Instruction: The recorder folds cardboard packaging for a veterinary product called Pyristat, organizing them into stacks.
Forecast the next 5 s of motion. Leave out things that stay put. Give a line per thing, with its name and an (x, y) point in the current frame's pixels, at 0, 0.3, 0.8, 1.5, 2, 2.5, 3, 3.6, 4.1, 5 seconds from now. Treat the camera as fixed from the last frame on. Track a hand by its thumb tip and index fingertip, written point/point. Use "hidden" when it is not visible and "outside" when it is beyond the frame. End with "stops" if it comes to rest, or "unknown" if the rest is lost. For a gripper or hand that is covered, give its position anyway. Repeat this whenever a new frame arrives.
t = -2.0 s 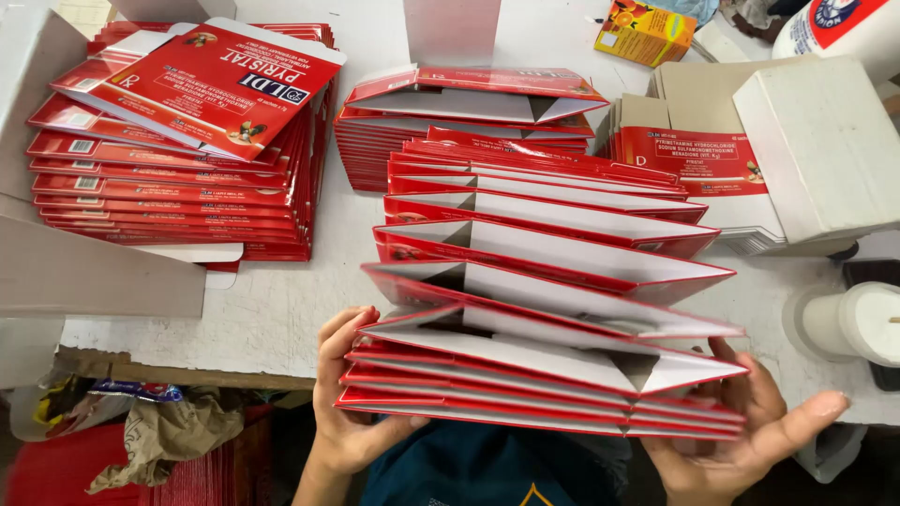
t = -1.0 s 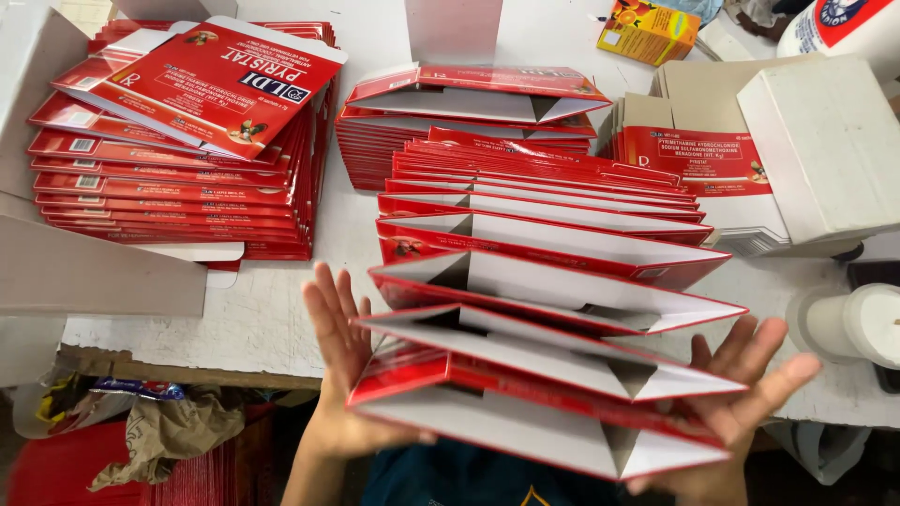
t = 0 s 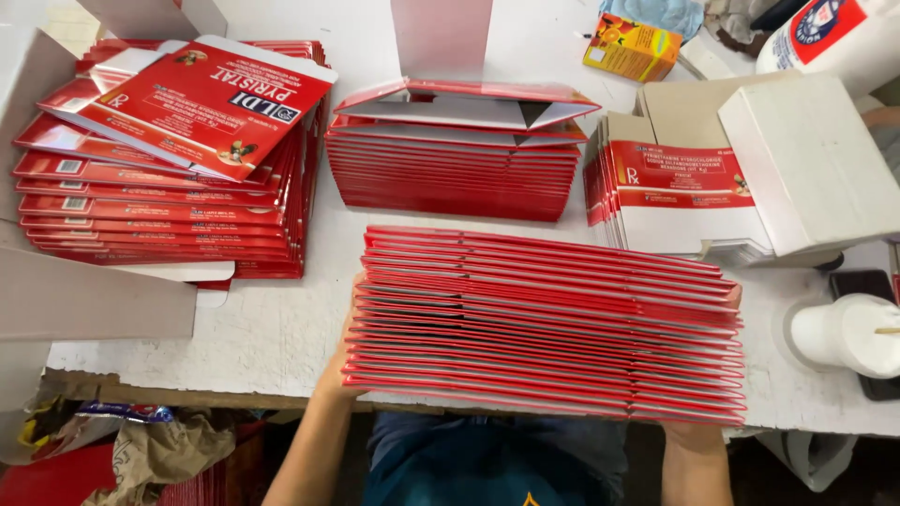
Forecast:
bundle of red Pyristat cartons: (541, 323) (540, 136) (473, 95) (485, 78) stops
bundle of red Pyristat cartons: (183, 119) (183, 119) (183, 119) (161, 132) (145, 173) (148, 184) (122, 166) (113, 164) (281, 112) (528, 269)
left hand: (421, 352)/(402, 284) (408, 172)/(352, 99) (387, 93)/(351, 89) (282, 186)/(222, 142) (257, 201)/(198, 212) (218, 241)/(194, 232) (171, 264)/(172, 231) (189, 266)/(175, 235) (242, 280)/(269, 172) (501, 308)/(535, 250)
right hand: (692, 356)/(709, 281) (685, 193)/(753, 116) (567, 99)/(649, 44) (321, 109)/(311, 39) (246, 40)/(271, 11) (245, 63)/(276, 60) (217, 62)/(251, 67) (202, 152)/(221, 102) (461, 163)/(508, 78) (641, 361)/(637, 224)

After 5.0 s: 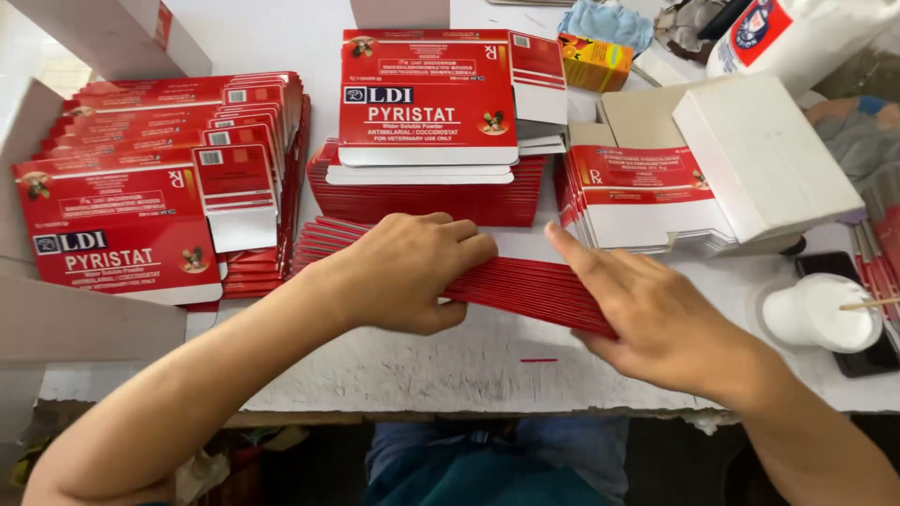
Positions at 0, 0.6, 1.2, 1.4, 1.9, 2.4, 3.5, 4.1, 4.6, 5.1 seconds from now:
bundle of red Pyristat cartons: (471, 278) (504, 300) (499, 307) (500, 309) (500, 320) (495, 322) (493, 313) (492, 303) (492, 302) (484, 302)
left hand: (448, 317)/(476, 260) (389, 349)/(383, 250) (395, 358)/(328, 244) (402, 374)/(328, 249) (395, 382)/(333, 264) (391, 389)/(322, 273) (390, 402)/(327, 291) (391, 391)/(304, 302) (390, 392)/(319, 320) (376, 396)/(300, 325)
right hand: (583, 357)/(563, 229) (618, 367)/(624, 231) (613, 364)/(716, 245) (600, 384)/(709, 251) (603, 393)/(723, 273) (597, 393)/(754, 311) (587, 399)/(750, 329) (581, 390)/(742, 346) (589, 396)/(729, 359) (581, 393)/(727, 348)

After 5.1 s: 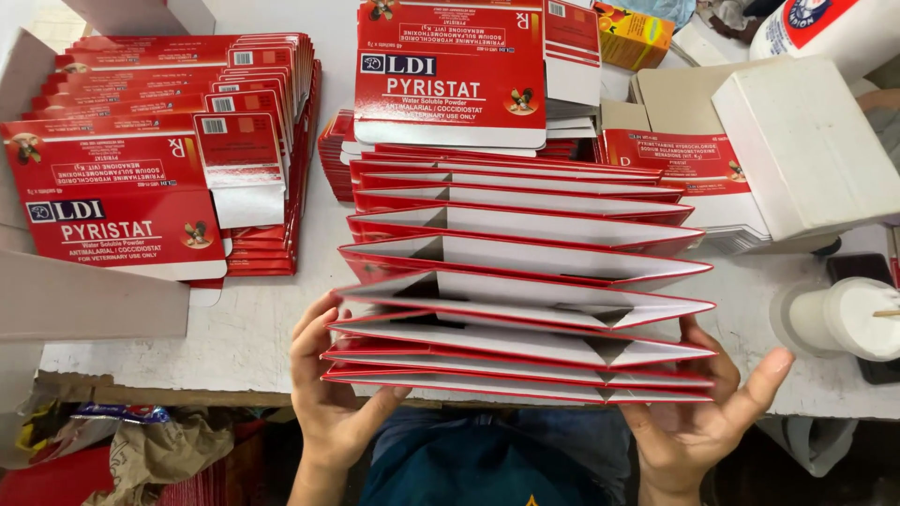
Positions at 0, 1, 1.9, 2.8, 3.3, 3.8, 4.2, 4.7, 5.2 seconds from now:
bundle of red Pyristat cartons: (520, 288) (525, 256) (539, 199) (452, 60) (487, 80) (481, 66) stops
bundle of red Pyristat cartons: (148, 166) (148, 166) (148, 166) (148, 166) (148, 166) (148, 166) (148, 166) (146, 134) (100, 113)
left hand: (403, 383)/(326, 305) (422, 332)/(309, 209) (403, 256)/(396, 233) (414, 92)/(374, 78) (443, 232)/(446, 212) (360, 279)/(367, 271) (203, 189)/(178, 170) (223, 171)/(189, 152) (217, 132)/(164, 103)
right hand: (619, 392)/(789, 358) (708, 297)/(722, 237) (673, 266)/(793, 184) (660, 154)/(723, 107) (615, 81)/(669, 36) (448, 48)/outside outside (136, 14)/(211, 15) (177, 99)/outside

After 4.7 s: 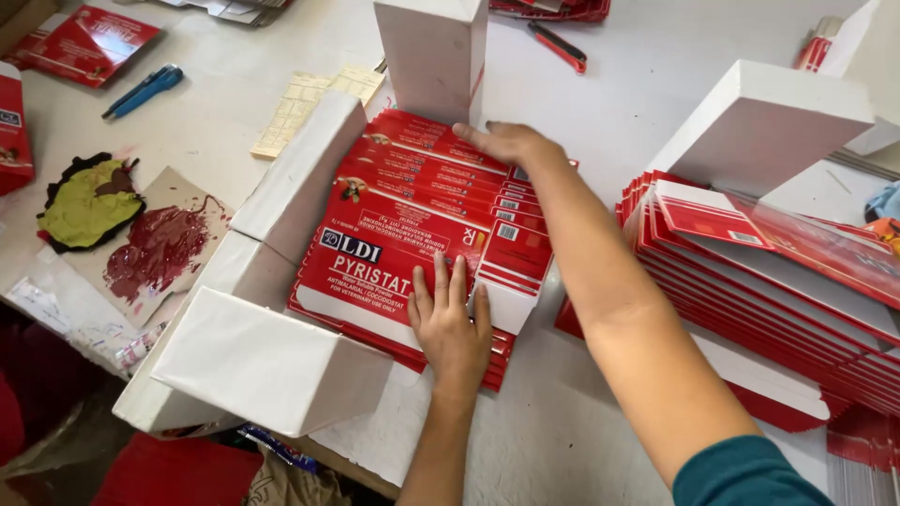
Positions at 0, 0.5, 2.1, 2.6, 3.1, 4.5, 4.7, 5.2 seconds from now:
bundle of red Pyristat cartons: (429, 232) (436, 228) outside outside outside outside outside outside
left hand: (481, 287)/(457, 260) (503, 261)/(471, 223) outside/(682, 477) outside/(645, 473) outside/(639, 456) outside outside outside
right hand: (452, 128)/(490, 132) (484, 224)/(494, 94) outside unknown

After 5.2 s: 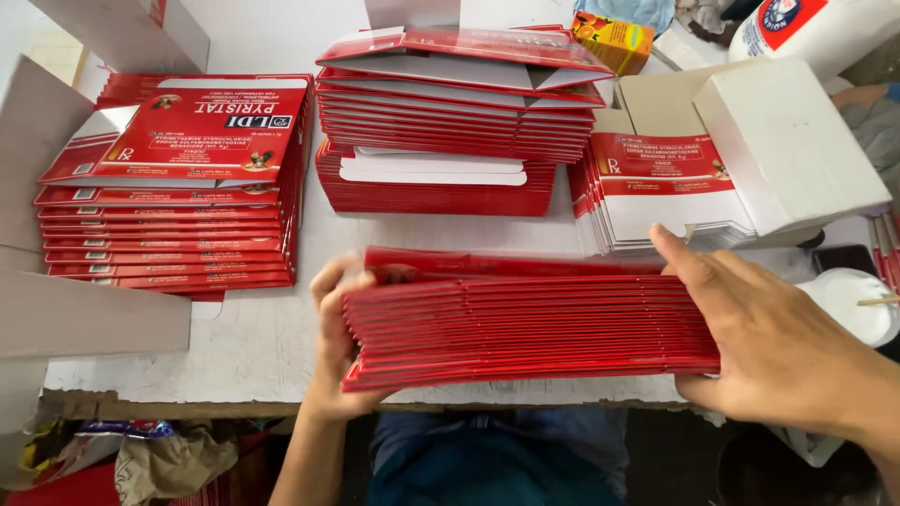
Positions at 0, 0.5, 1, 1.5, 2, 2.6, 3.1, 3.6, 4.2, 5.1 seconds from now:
bundle of red Pyristat cartons: (534, 326) (537, 304) (512, 323) (495, 331) (494, 337) (493, 330) (492, 336) (485, 333) (490, 325) (492, 321)
left hand: (420, 375)/(366, 283) (410, 362)/(381, 290) (408, 367)/(296, 260) (379, 407)/(307, 270) (373, 407)/(297, 279) (371, 409)/(308, 283) (369, 412)/(302, 293) (373, 426)/(302, 304) (380, 431)/(309, 311) (392, 432)/(303, 325)
right hand: (673, 396)/(644, 236) (675, 363)/(732, 202) (621, 347)/(764, 245) (593, 393)/(707, 254) (648, 357)/(695, 274) (599, 410)/(742, 286) (601, 419)/(745, 304) (594, 408)/(747, 298) (605, 407)/(757, 305) (591, 421)/(745, 329)

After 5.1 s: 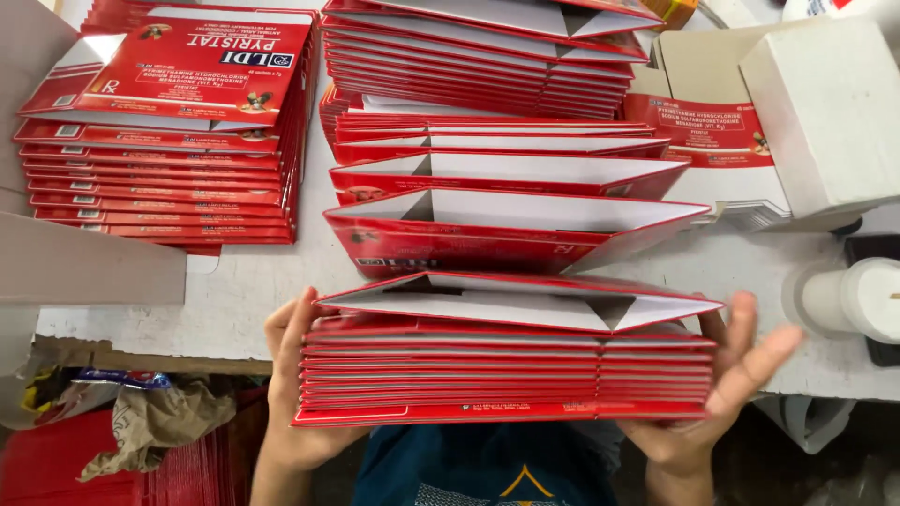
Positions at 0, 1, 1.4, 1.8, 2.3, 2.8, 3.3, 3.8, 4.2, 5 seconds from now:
bundle of red Pyristat cartons: (509, 302) (503, 296) (506, 290) (506, 287) (507, 277) (499, 283) (481, 224) (502, 258) (504, 200) (441, 269)
left hand: (398, 409)/(308, 295) (401, 395)/(301, 307) (398, 389)/(308, 311) (402, 392)/(312, 324) (399, 391)/(310, 334) (419, 430)/(262, 303) (388, 256)/(371, 222) (385, 309)/(364, 273) (327, 271)/(309, 232) (402, 354)/(405, 200)
right hand: (608, 413)/(785, 327) (601, 397)/(790, 339) (599, 390)/(787, 343) (595, 388)/(787, 344) (605, 375)/(800, 368) (587, 416)/(775, 322) (589, 247)/(707, 185) (609, 318)/(736, 210) (661, 262)/(794, 125) (563, 310)/(695, 195)

